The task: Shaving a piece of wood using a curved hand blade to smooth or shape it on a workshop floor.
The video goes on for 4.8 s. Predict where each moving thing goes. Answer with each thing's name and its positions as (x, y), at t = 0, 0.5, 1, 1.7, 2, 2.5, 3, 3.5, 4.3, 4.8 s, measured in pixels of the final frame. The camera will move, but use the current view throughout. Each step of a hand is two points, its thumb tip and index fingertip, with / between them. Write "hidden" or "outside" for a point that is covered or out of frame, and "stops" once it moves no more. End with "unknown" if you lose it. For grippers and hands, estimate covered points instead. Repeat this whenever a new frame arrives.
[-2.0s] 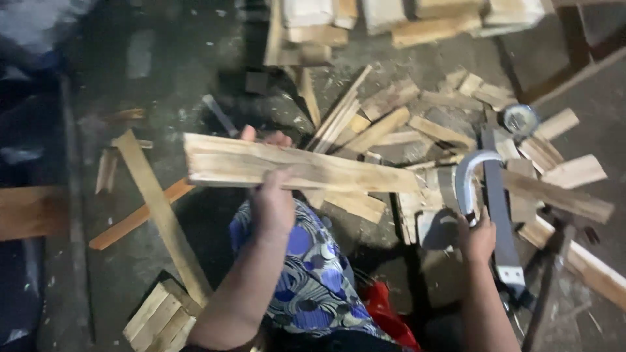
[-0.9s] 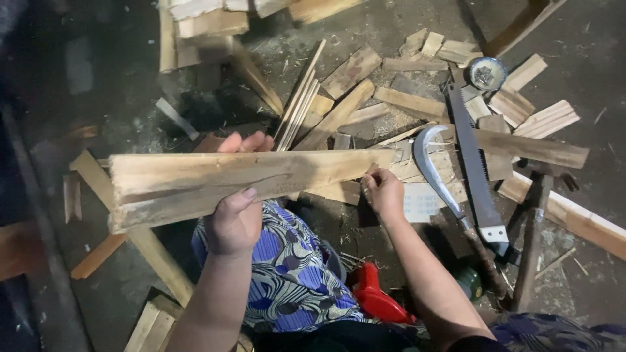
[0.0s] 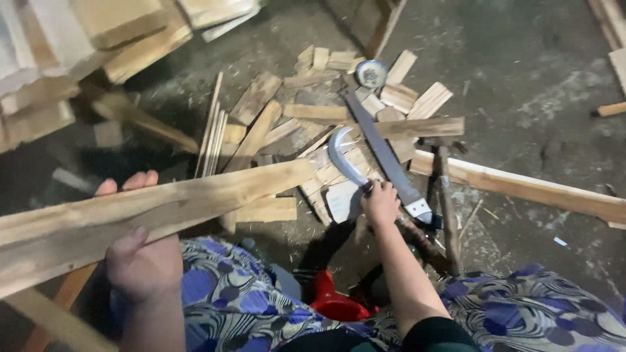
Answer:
long pale wooden plank with dark streak: (152, 213) (179, 207) (175, 221) (176, 228) (181, 237) (186, 240) (189, 244) (189, 246) (192, 248) (193, 249)
curved hand blade with wooden handle: (377, 196) (378, 196) (372, 190) (365, 180) (350, 189) (338, 197) (341, 196) (341, 194) (333, 206) (322, 214)
left hand: (139, 235)/(109, 184) (74, 203)/(56, 221) (57, 278)/(46, 250) (101, 273)/(78, 254) (139, 275)/(97, 259) (144, 277)/(99, 266) (148, 285)/(109, 273) (149, 285)/(110, 272) (157, 290)/(116, 275) (154, 291)/(112, 275)
right hand: (362, 198)/(372, 183) (377, 198)/(373, 184) (364, 187)/(369, 188) (351, 165)/(352, 177) (335, 176)/(341, 196) (318, 187)/(321, 197) (325, 186)/(327, 188) (323, 178)/(327, 193) (313, 199)/(320, 204) (299, 208)/(306, 205)

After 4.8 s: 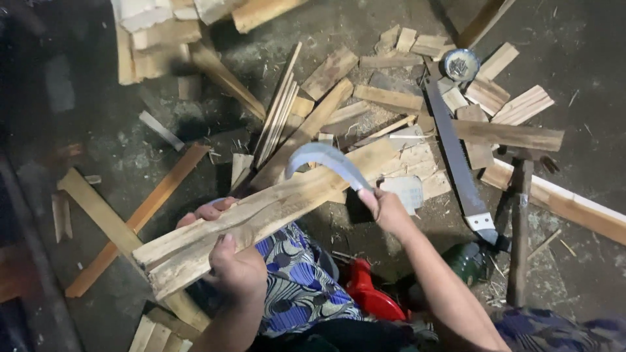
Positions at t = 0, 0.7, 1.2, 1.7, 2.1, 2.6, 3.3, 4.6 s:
long pale wooden plank with dark streak: (266, 211) (265, 212) (260, 206) (260, 199) (261, 210) (278, 236) (284, 211) (270, 178)
curved hand blade with wooden handle: (381, 205) (395, 195) (415, 185) (413, 181) (391, 200) (425, 180) (418, 182) (456, 226)
left hand: (228, 241)/(196, 218) (227, 240)/(193, 223) (219, 228)/(185, 213) (211, 219)/(186, 206) (222, 232)/(190, 219) (263, 267)/(227, 240) (257, 256)/(234, 228) (221, 141)/(189, 78)
right hand: (359, 193)/(363, 192) (378, 178)/(380, 192) (400, 163)/(398, 181) (399, 162)/(395, 184) (370, 186)/(371, 204) (413, 159)/(416, 180) (405, 162)/(410, 189) (439, 237)/(428, 196)

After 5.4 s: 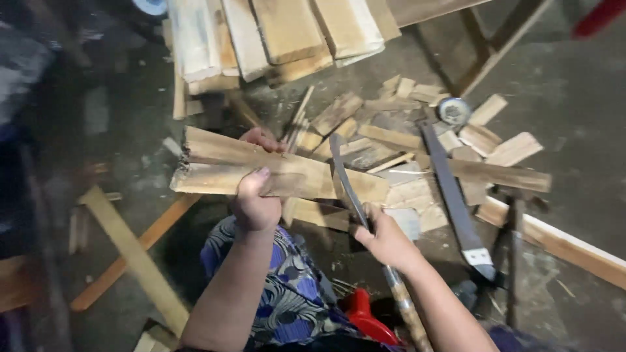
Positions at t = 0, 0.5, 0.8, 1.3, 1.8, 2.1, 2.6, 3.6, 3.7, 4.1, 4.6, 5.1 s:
curved hand blade with wooden handle: (372, 233) (364, 226) (361, 228) (370, 222) (369, 225) (376, 221) (365, 231) (380, 223) (371, 228) (375, 226) (370, 228) (380, 223)
left hand: (264, 167)/(256, 129) (259, 171)/(248, 129) (257, 176)/(246, 137) (259, 175)/(247, 135) (263, 176)/(249, 135) (263, 178)/(251, 134) (264, 182)/(252, 140) (263, 184)/(249, 141) (267, 184)/(251, 141) (268, 182)/(254, 140) (266, 182)/(252, 139) (271, 194)/(260, 144)
right hand: (358, 230)/(359, 222) (351, 230)/(343, 225) (349, 232)/(340, 224) (355, 219)/(349, 212) (358, 226)/(350, 218) (366, 221)/(361, 216) (349, 225)/(340, 215) (367, 216)/(365, 215) (354, 227)/(350, 220) (364, 222)/(360, 216) (353, 227)/(346, 221) (370, 218)/(366, 215)

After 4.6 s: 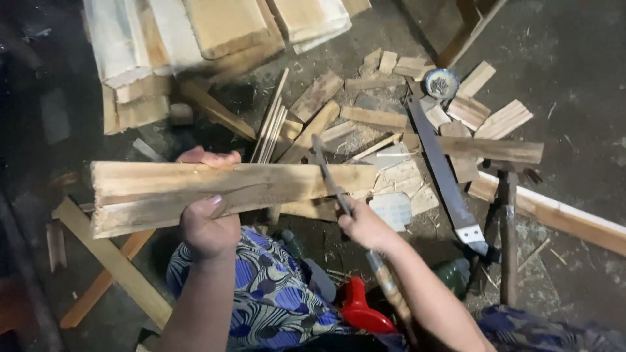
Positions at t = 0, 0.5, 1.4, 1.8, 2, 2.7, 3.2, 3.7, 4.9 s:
long pale wooden plank with dark streak: (233, 189) (238, 195) (239, 188) (234, 179) (230, 192) (215, 195) (222, 197) stops
curved hand blade with wooden handle: (356, 223) (367, 215) (377, 214) (355, 238) (346, 251) (352, 241) (342, 251) (343, 247) (350, 238)
left hand: (223, 198)/(201, 150) (232, 212)/(211, 154) (235, 205)/(188, 163) (207, 191)/(183, 135) (173, 175)/(129, 147) (158, 187)/(117, 173) (158, 182)/(125, 171) (147, 183)/(116, 175) (136, 175)/(116, 170)
right hand: (337, 224)/(331, 217) (356, 211)/(351, 208) (362, 214)/(360, 210) (346, 246)/(337, 237) (334, 258)/(328, 246) (340, 246)/(331, 235) (332, 258)/(319, 244) (330, 252)/(319, 240) (334, 233)/(327, 221)

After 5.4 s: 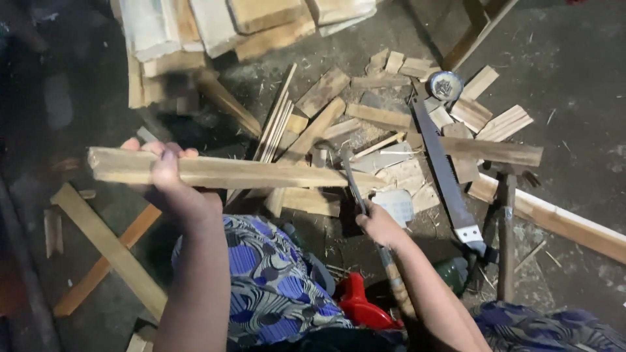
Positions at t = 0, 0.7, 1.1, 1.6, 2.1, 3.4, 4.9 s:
long pale wooden plank with dark streak: (235, 174) (234, 162) (236, 162) (233, 159) (238, 173) (238, 169) (240, 155)
curved hand blade with wooden handle: (372, 222) (372, 220) (372, 220) (354, 220) (354, 211) (365, 198) (376, 204)
left hand: (167, 149)/(138, 146) (164, 142)/(136, 130) (157, 139)/(135, 130) (145, 126)/(107, 154) (191, 172)/(176, 142) (205, 169)/(168, 128) (285, 155)/(265, 123)
right hand: (359, 223)/(353, 215) (360, 220)/(350, 208) (361, 218)/(356, 215) (344, 220)/(336, 213) (343, 210)/(335, 205) (353, 196)/(350, 195) (362, 202)/(358, 200)

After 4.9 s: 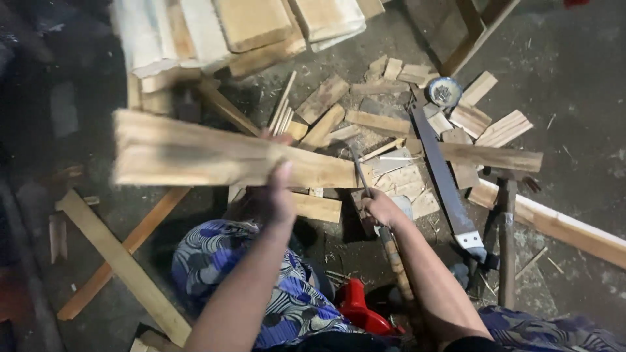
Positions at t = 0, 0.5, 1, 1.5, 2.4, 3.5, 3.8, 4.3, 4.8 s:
long pale wooden plank with dark streak: (240, 160) (177, 194) (152, 218) (171, 223) (154, 224) (218, 176) (260, 173) (289, 170) (293, 166)
curved hand blade with wooden handle: (376, 207) (370, 224) (394, 215) (404, 219) (381, 225) (409, 211) (526, 199) (446, 203) (413, 193)
left hand: (284, 160)/(264, 129) (206, 186)/(203, 147) (124, 221)/(130, 167) (67, 251)/(69, 196) (125, 228)/(125, 177) (223, 175)/(211, 140) (262, 169)/(246, 144) (311, 163)/(288, 132) (337, 164)/(322, 130)
right hand: (362, 205)/(358, 204) (354, 226)/(350, 218) (379, 210)/(374, 207) (391, 212)/(388, 201) (366, 225)/(361, 218) (391, 199)/(389, 202) (505, 155)/(488, 156) (431, 203)/(436, 201) (404, 182)/(404, 186)

